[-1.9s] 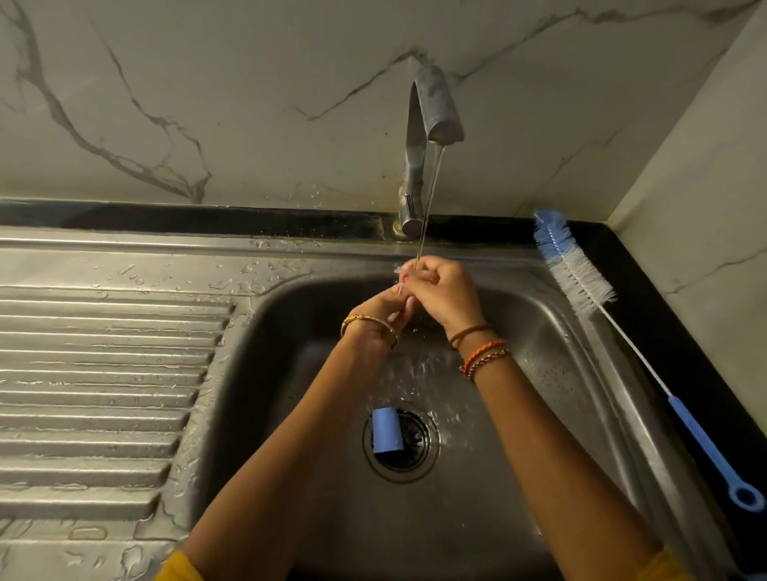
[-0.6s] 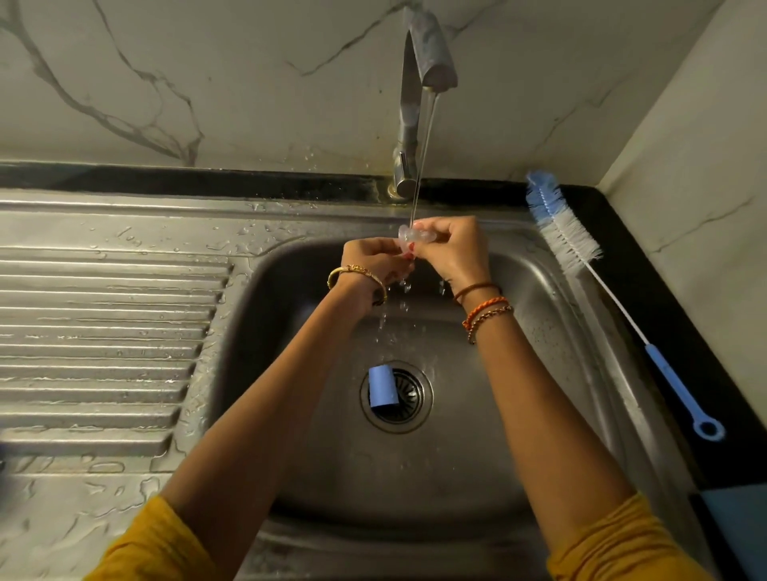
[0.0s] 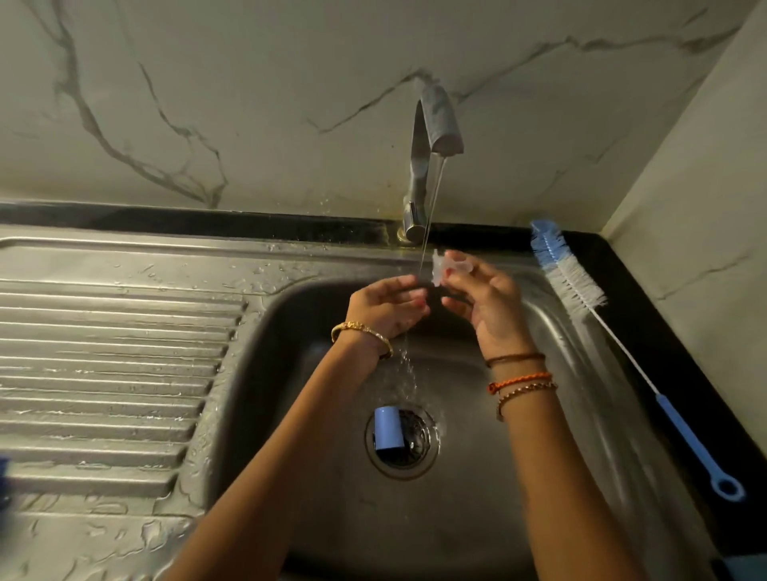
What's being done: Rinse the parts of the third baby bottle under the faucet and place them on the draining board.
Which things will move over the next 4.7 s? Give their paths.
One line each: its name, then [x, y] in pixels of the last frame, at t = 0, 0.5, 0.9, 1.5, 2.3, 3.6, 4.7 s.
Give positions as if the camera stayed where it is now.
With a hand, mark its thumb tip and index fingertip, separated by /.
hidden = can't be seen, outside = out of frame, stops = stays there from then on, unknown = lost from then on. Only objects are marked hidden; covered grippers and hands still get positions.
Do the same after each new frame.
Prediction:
clear bottle nipple: [447, 267] [437, 315] [433, 382] [65, 312] outside stops
light blue bottle cap: [388, 429] [388, 429] [388, 429] [388, 429] [388, 429] [388, 429] [392, 371]
left hand: [418, 310]/[417, 286] [385, 341]/[387, 336] [365, 360]/[371, 346] [50, 279]/[59, 290] outside [346, 370]/[348, 363] [375, 353]/[369, 343]
right hand: [445, 269]/[448, 257] [430, 329]/[430, 329] [428, 379]/[430, 375] [34, 324]/[61, 292] outside [396, 384]/[388, 368] [397, 368]/[404, 353]

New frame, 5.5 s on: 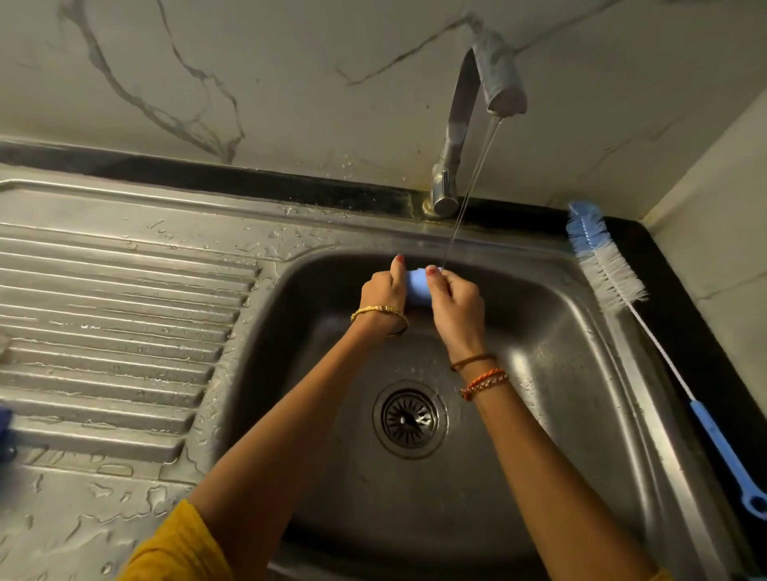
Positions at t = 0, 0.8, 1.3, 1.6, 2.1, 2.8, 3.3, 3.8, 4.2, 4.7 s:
light blue bottle cap: [418, 285] [433, 256] [437, 235] [432, 233] [432, 234] [439, 248] [445, 260] [438, 259] [437, 247] [459, 267]
left hand: [397, 256]/[401, 280] [415, 251]/[426, 260] [419, 223]/[434, 234] [413, 226]/[432, 253] [417, 232]/[417, 238] [422, 234]/[437, 263] [432, 242]/[431, 261] [418, 247]/[426, 260] [431, 258]/[444, 262] [455, 258]/[441, 255]
right hand: [430, 269]/[424, 277] [415, 254]/[431, 258] [455, 199]/[445, 231] [431, 213]/[445, 242] [425, 241]/[435, 247] [449, 240]/[451, 238] [463, 262]/[459, 254] [448, 237]/[441, 250] [429, 254]/[457, 217] [469, 273]/[457, 266]

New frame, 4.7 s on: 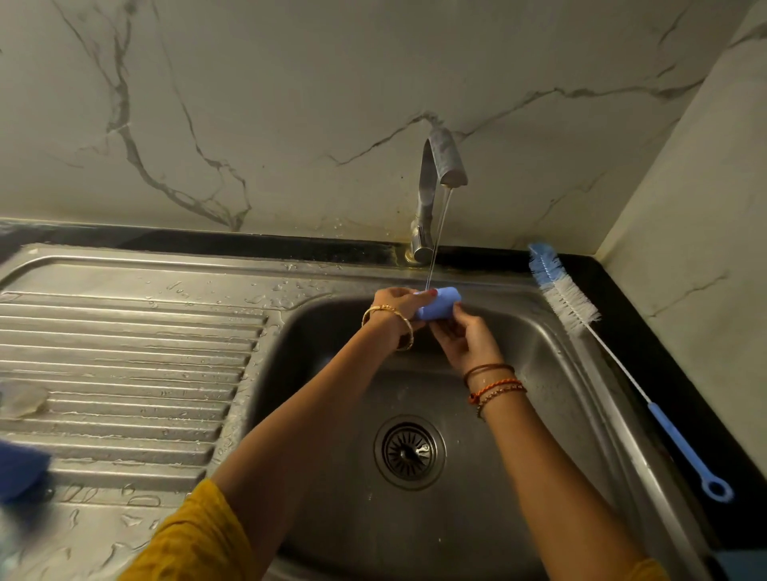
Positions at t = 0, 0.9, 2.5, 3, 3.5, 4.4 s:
light blue bottle cap: [439, 303] [454, 294] [435, 335] [450, 314] [413, 371] [67, 353]
left hand: [434, 295]/[423, 295] [460, 285]/[455, 275] unknown
right hand: [448, 308]/[437, 303] [455, 287]/[439, 291] [418, 341]/[438, 320] [446, 329]/[457, 290] [400, 377]/[422, 339] [30, 354]/[59, 322]

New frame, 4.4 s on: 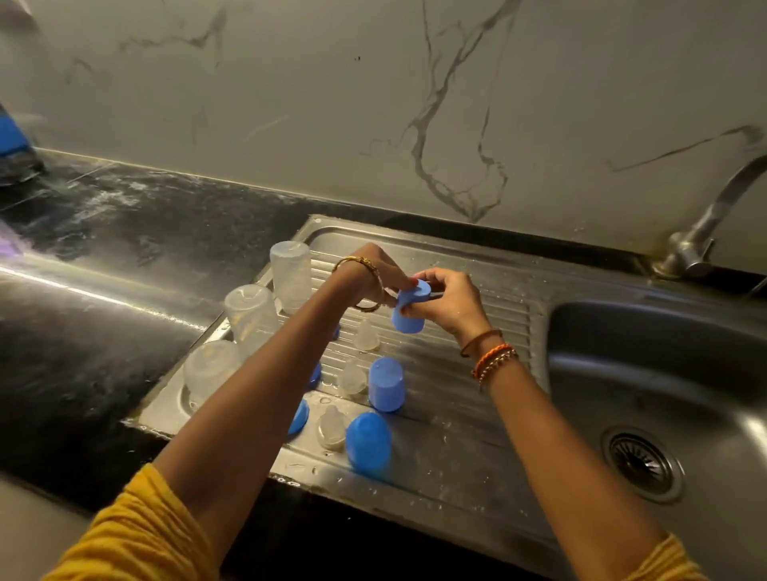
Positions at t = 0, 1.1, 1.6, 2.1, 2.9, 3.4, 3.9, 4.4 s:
light blue bottle cap: [410, 308] [400, 341] stops
blue and white bottle brush: outside outside outside outside [700, 350] [708, 340] outside outside
left hand: [415, 284]/[401, 284] [484, 282]/[479, 274] [762, 367]/[757, 362] outside [669, 314]/[641, 317] [655, 294]/[622, 304] [704, 314]/[667, 319] [744, 329]/[710, 331]
right hand: [401, 303]/[410, 282] [516, 294]/[537, 293] outside outside outside outside outside outside

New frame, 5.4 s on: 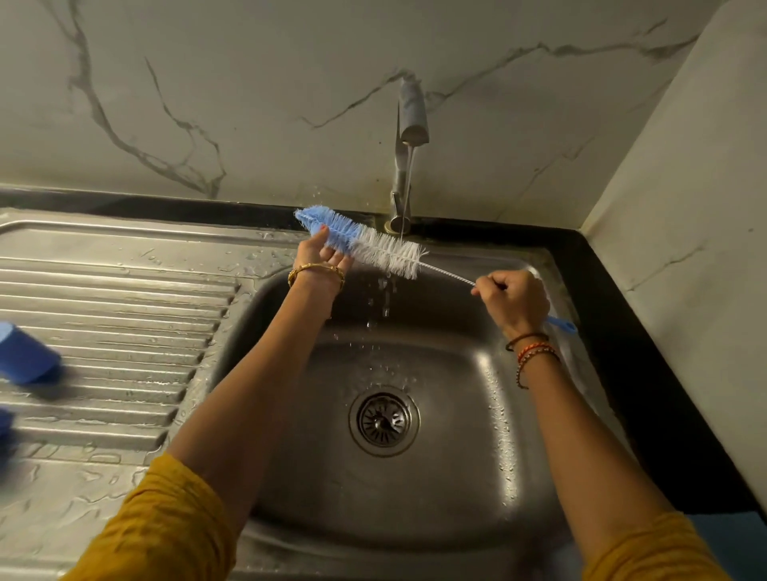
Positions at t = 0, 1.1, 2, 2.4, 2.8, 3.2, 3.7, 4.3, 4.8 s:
blue and white bottle brush: [439, 270] [425, 277] [440, 271] [415, 256] [415, 241] [415, 231] [416, 230] [402, 231] [402, 231]
left hand: [333, 230]/[335, 237] [313, 251]/[310, 255] [336, 253]/[315, 244] [315, 245]/[283, 233] [317, 230]/[285, 214] [316, 217]/[291, 205] [323, 219]/[295, 206] [368, 251]/[364, 248] [371, 272]/[375, 272]
right hand: [478, 277]/[471, 293] [477, 284]/[468, 278] [491, 281]/[476, 278] [464, 259]/[450, 258] [463, 242]/[451, 240] [459, 232]/[449, 226] [441, 227]/[448, 217] [392, 206]/[411, 234] [398, 208]/[405, 242]

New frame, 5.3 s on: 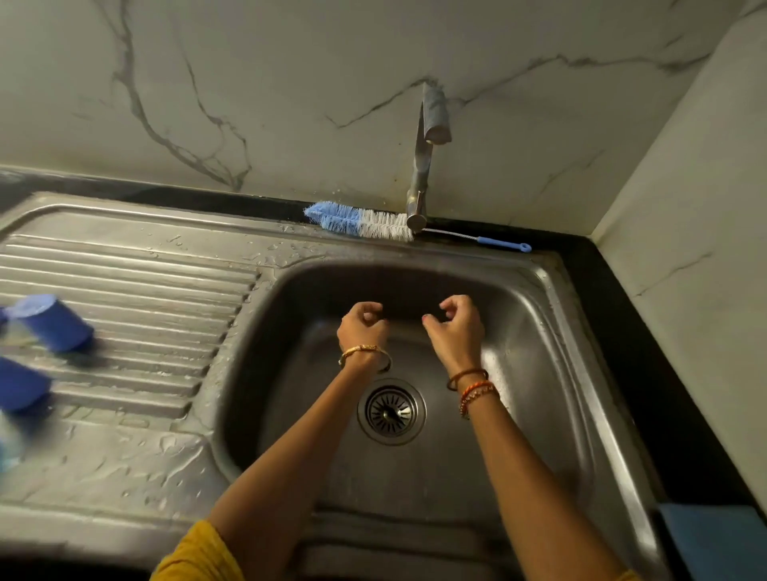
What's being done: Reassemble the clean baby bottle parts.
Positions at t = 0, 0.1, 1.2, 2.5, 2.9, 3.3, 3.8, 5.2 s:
wide clear printed baby bottle: hidden hidden outside outside outside [198, 496] outside outside
left hand: [382, 323]/[382, 309] [376, 341]/[380, 326] outside outside outside/[16, 394] [121, 447]/[110, 477] outside outside
right hand: [427, 316]/[438, 308] [433, 330]/[441, 324] outside outside [80, 384]/[93, 398] [249, 466]/[270, 461] outside outside

